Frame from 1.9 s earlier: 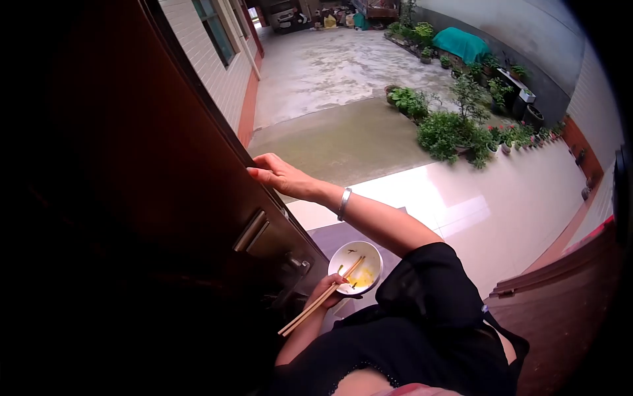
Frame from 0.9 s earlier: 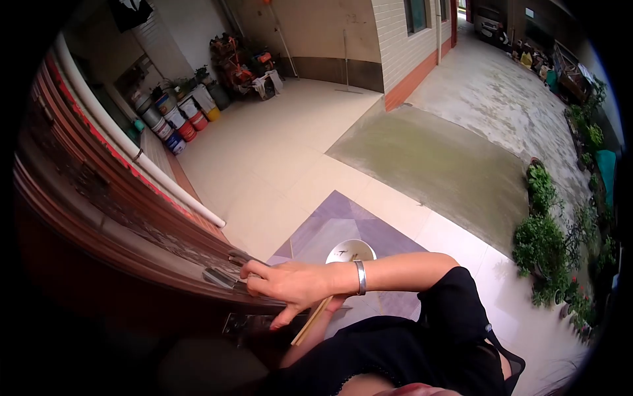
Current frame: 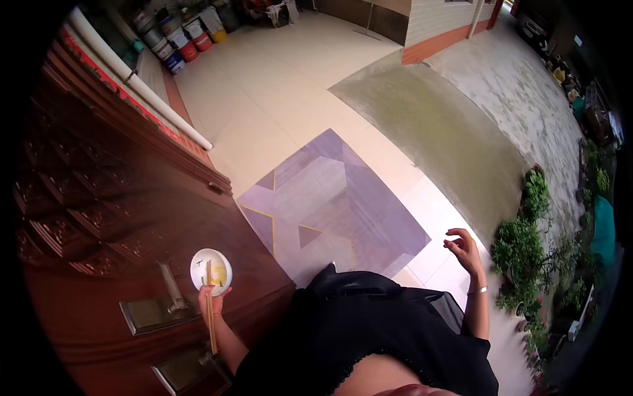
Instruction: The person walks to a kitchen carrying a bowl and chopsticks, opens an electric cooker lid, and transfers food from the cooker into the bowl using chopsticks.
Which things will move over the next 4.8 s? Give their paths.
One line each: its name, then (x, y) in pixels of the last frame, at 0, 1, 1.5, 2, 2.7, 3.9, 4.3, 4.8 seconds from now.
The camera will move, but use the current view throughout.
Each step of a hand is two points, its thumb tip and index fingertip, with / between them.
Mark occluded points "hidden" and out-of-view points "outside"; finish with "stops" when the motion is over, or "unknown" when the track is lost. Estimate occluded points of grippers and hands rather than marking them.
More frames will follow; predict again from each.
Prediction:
white bowl: (211, 272) (407, 62) (451, 55) (461, 35) (463, 27) (484, 25) (482, 21) (491, 19)
pair of wooden chopsticks: (211, 307) (389, 70) (443, 54) (454, 34) (459, 27) (481, 24) (480, 20) (487, 18)
left hand: (208, 287)/(210, 273) (399, 63)/(402, 66) (448, 51)/(447, 55) (459, 32)/(458, 34) (462, 26)/(461, 27) (483, 24)/(484, 25) (482, 20)/(482, 21) (489, 18)/(490, 20)
right hand: (446, 243)/(448, 235) (469, 273)/(465, 275) (508, 165)/(505, 167) (495, 161)/(494, 164) (503, 54)/(503, 53) (511, 46)/(511, 47) (497, 24)/(496, 23) (494, 17)/(493, 15)

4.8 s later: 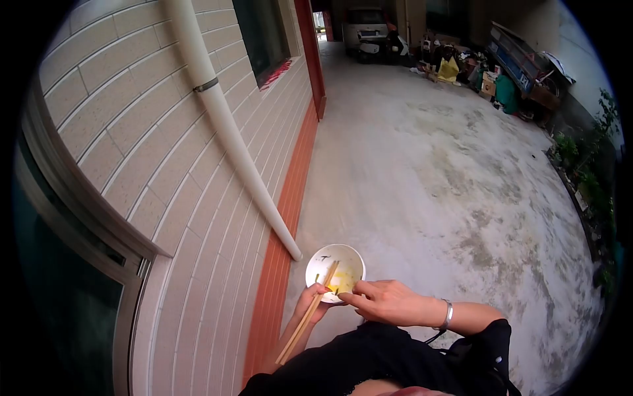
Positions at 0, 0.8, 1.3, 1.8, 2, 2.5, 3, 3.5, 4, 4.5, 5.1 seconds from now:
white bowl: (335, 273) (305, 111) (332, 73) (325, 69) (325, 63) (322, 57) (313, 57) (311, 55) (310, 56) (310, 56) (304, 58)
pair of wooden chopsticks: (308, 314) (299, 124) (326, 79) (323, 73) (323, 66) (324, 59) (316, 57) (314, 55) (318, 55) (318, 56) (313, 57)
red door: (311, 54) (311, 54) (311, 54) (311, 54) (311, 54) (311, 54) (293, 44) (290, 44) (289, 50) (302, 46) (306, 48)
left hand: (323, 289)/(334, 276) (303, 114)/(303, 113) (329, 74)/(331, 75) (324, 69)/(324, 70) (323, 63)/(323, 64) (322, 58)/(321, 59) (315, 56)/(313, 58) (313, 54)/(311, 57) (313, 55)/(310, 57) (313, 55)/(310, 57) (308, 57)/(304, 60)
right hand: (365, 308)/(346, 297) (358, 91)/(355, 91) (432, 122)/(432, 122) (353, 60)/(350, 60) (339, 55)/(337, 56) (312, 48)/(309, 46) (308, 52)/(309, 53) (299, 53)/(299, 55) (293, 57)/(292, 59) (301, 56)/(300, 55) (302, 76)/(300, 77)

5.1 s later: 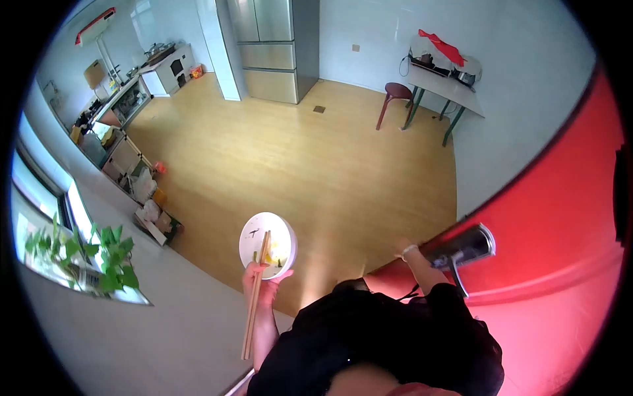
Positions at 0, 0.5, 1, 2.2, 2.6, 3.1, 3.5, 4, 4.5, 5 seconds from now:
white bowl: (268, 246) (197, 180) (175, 119) (140, 93) (130, 93) (116, 104) (110, 106) (102, 119) (97, 130) (96, 133)
pair of wooden chopsticks: (255, 294) (189, 217) (163, 141) (138, 94) (131, 76) (146, 65) (163, 67) (115, 87) (104, 97) (89, 128)
left hand: (253, 266)/(262, 246) (189, 192)/(197, 180) (167, 122)/(175, 119) (138, 94)/(138, 95) (129, 93)/(129, 96) (115, 103)/(115, 106) (110, 105)/(110, 108) (102, 118)/(102, 121) (97, 129)/(96, 132) (95, 131)/(96, 134)
right hand: (390, 255)/(395, 248) (426, 253)/(429, 253) (359, 178)/(363, 179) (136, 89)/(135, 88) (130, 77)/(130, 78) (146, 63)/(146, 65) (162, 66)/(163, 67) (116, 84)/(116, 86) (103, 97)/(104, 98) (90, 129)/(89, 130)

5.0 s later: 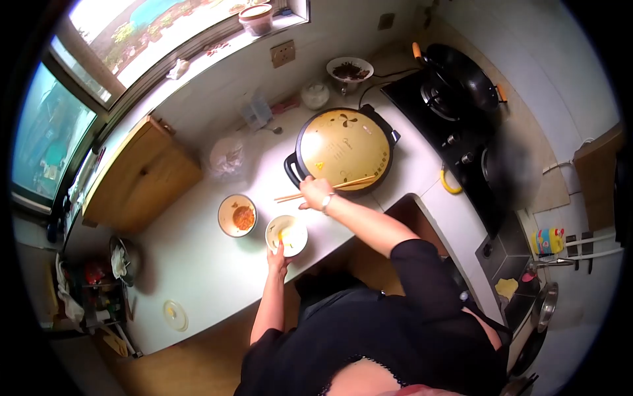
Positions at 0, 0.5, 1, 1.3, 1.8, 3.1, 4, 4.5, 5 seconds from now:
white bowl: (286, 236) (288, 224) (289, 221) (293, 217) stops
pair of wooden chopsticks: (324, 190) (333, 164) (437, 32) (456, 39) (504, 80) (444, 83) (418, 81) (398, 74) (388, 84)
electric cooker lid, gold outside and black inside: (343, 148) (347, 137) (400, 85) (411, 88) stops
left hand: (281, 240)/(277, 237) (283, 230)/(279, 230) (282, 227)/(277, 227) (283, 227)/(282, 226) (296, 190)/(281, 183) (397, 101)/(395, 100) (318, 176)/(311, 165) (285, 218)/(282, 219) (286, 223)/(275, 227)
right hand: (304, 207)/(309, 190) (316, 176)/(320, 169) (433, 53)/(432, 52) (451, 53)/(450, 50) (511, 61)/(497, 62) (443, 82)/(437, 79) (409, 79)/(407, 82) (392, 71)/(385, 72) (383, 79)/(377, 84)

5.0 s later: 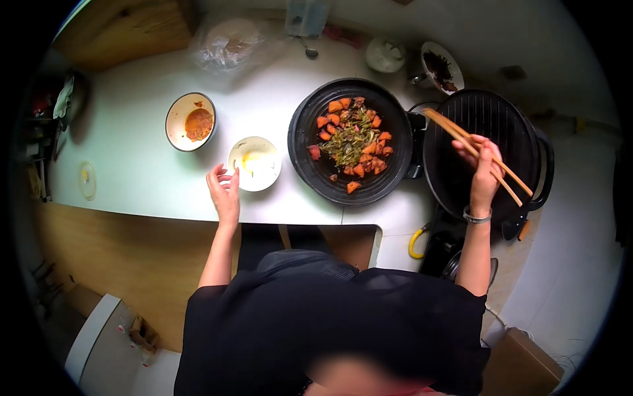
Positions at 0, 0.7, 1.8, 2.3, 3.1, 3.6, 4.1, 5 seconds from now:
pair of wooden chopsticks: (479, 153) (416, 187) (386, 222) (385, 216) (386, 216) (423, 268) (426, 242) (409, 195)
orange food chunk: (353, 187) (353, 187) (345, 180) (345, 173) (341, 176) hidden hidden hidden
left hand: (237, 173)/(223, 166) (246, 182)/(240, 162) (236, 169)/(221, 148) unknown
right hand: (482, 144)/(469, 137) (426, 185)/(417, 178) (395, 222)/(388, 215) (397, 215)/(388, 209) (398, 215)/(387, 208) (463, 231)/(454, 231) (463, 217)/(454, 216) (424, 199)/(414, 192)

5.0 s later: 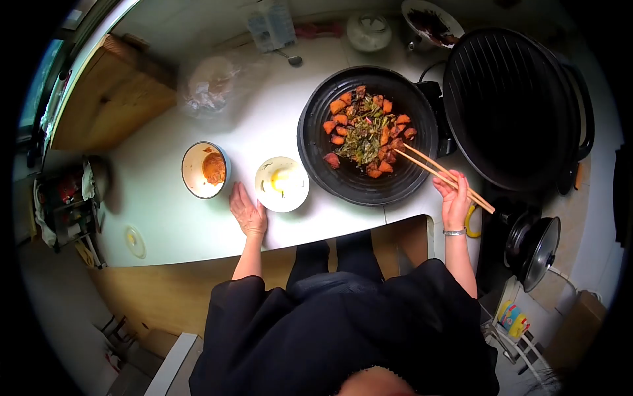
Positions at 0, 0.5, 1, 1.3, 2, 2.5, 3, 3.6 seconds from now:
pair of wooden chopsticks: (445, 176) (441, 183) (352, 201) (376, 196) (377, 170) (374, 167) (379, 135) (383, 168)
small brown meat piece: hidden (388, 147) (297, 170) (273, 178) stops
reddish food chunk: (331, 159) (331, 159) (331, 159) (334, 159) (280, 186) stops
orange food chunk: (328, 127) (328, 127) (328, 127) (328, 127) (328, 127) (315, 135) (274, 194) (274, 194)
orange food chunk: (337, 140) (337, 140) (337, 140) (337, 140) (337, 140) (337, 140) (337, 140) (325, 135)
right hand: (463, 176)/(450, 171) (457, 178)/(444, 174) (370, 194)/(357, 193) (378, 189)/(369, 187) (375, 162)/(363, 158) (372, 159)/(359, 156) (379, 127)/(367, 122) (384, 158)/(373, 153)

